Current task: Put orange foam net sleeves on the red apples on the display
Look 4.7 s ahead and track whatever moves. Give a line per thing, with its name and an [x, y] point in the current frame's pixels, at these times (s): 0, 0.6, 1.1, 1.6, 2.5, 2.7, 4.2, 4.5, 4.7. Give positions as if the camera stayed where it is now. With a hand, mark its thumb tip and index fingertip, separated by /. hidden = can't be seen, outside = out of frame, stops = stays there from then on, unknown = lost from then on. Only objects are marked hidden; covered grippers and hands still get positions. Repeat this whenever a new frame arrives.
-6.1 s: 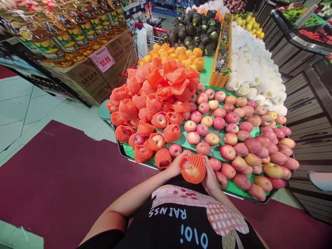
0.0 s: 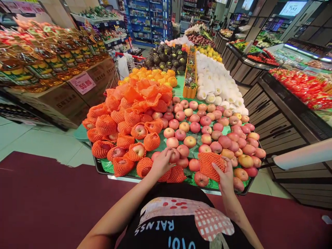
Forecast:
orange foam net sleeve: [212, 166] [203, 167] [180, 173] [176, 179] [180, 165] [183, 167] [178, 176] [178, 183] [180, 188]
red apple: [174, 156] [181, 163] hidden hidden hidden hidden hidden [180, 163] [180, 163]
left hand: [174, 163]/[175, 154] [179, 170]/[182, 162] [179, 168]/[180, 157] [173, 161]/[180, 159] [173, 154]/[172, 161] [173, 155]/[171, 161] [167, 168]/[171, 164] [166, 176]/[173, 171] [172, 186]/[177, 176]
right hand: [213, 163]/[220, 158] [207, 160]/[209, 157] [181, 164]/[179, 159] [180, 165]/[178, 163] [186, 156]/[185, 160] [188, 157]/[185, 158] unknown

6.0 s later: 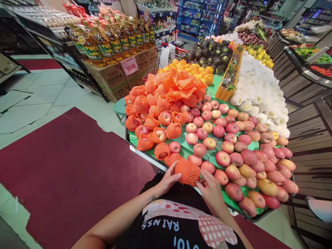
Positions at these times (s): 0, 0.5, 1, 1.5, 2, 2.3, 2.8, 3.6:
orange foam net sleeve: [187, 172] [173, 157] [183, 159] [192, 165] [193, 167] [193, 164] [187, 167] [202, 180]
left hand: [182, 174]/[183, 162] [167, 160]/[165, 157] [176, 148]/[172, 153] [184, 166]/[183, 158] [187, 175]/[184, 167] [183, 166]/[178, 166] [184, 173]/[185, 158] [192, 178]/[197, 165]
right hand: [198, 179]/[194, 173] [172, 166]/[176, 156] [183, 169]/[193, 154] [193, 173]/[208, 165] [192, 174]/[210, 163] [195, 169]/[205, 156] [189, 176]/[195, 156] [188, 193]/[212, 172]

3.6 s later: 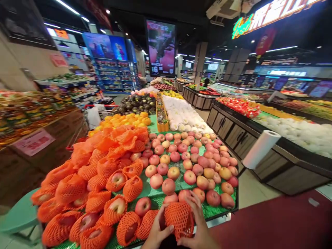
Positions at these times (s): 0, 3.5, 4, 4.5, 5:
orange foam net sleeve: [179, 219] [153, 199] stops
red apple: [171, 199] [171, 199] [167, 200] [174, 205] [165, 194]

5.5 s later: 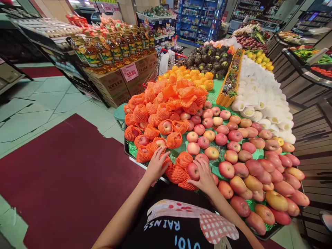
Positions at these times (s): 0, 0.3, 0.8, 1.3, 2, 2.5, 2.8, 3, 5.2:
orange foam net sleeve: hidden hidden [172, 108] [167, 137] [193, 210] [195, 217] [201, 233] [208, 225] [191, 178]
left hand: [168, 161]/[171, 152] [171, 150]/[174, 142] [174, 111]/[172, 109] [162, 132]/[158, 130] [195, 204]/[198, 197] [190, 204]/[184, 202] [200, 217]/[198, 218] [204, 219]/[201, 216] [188, 197]/[195, 161]
right hand: [187, 179]/[192, 161] [193, 178]/[199, 163] [202, 184]/[212, 178] [208, 182]/[211, 178] [200, 200]/[199, 195] [210, 210]/[209, 210] [221, 221]/[218, 218] unknown

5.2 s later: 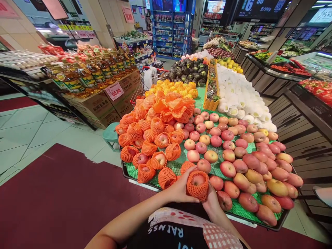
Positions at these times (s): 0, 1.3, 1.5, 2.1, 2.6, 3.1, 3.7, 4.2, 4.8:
red apple: [198, 183] [178, 165] [177, 166] stops
orange foam net sleeve: [198, 187] [178, 165] [177, 166] stops
red apple: [204, 166] [203, 166] [202, 167] [211, 167] stops
orange foam net sleeve: hidden hidden hidden hidden [196, 156] [205, 208] [229, 231] outside outside
left hand: [200, 207]/[197, 168] [177, 174]/[174, 158] [180, 178]/[174, 159] [180, 130]/[179, 123] [189, 161]/[186, 160] [201, 203]/[200, 191] [231, 248]/[215, 229] outside/[239, 246] [240, 239]/[231, 227]

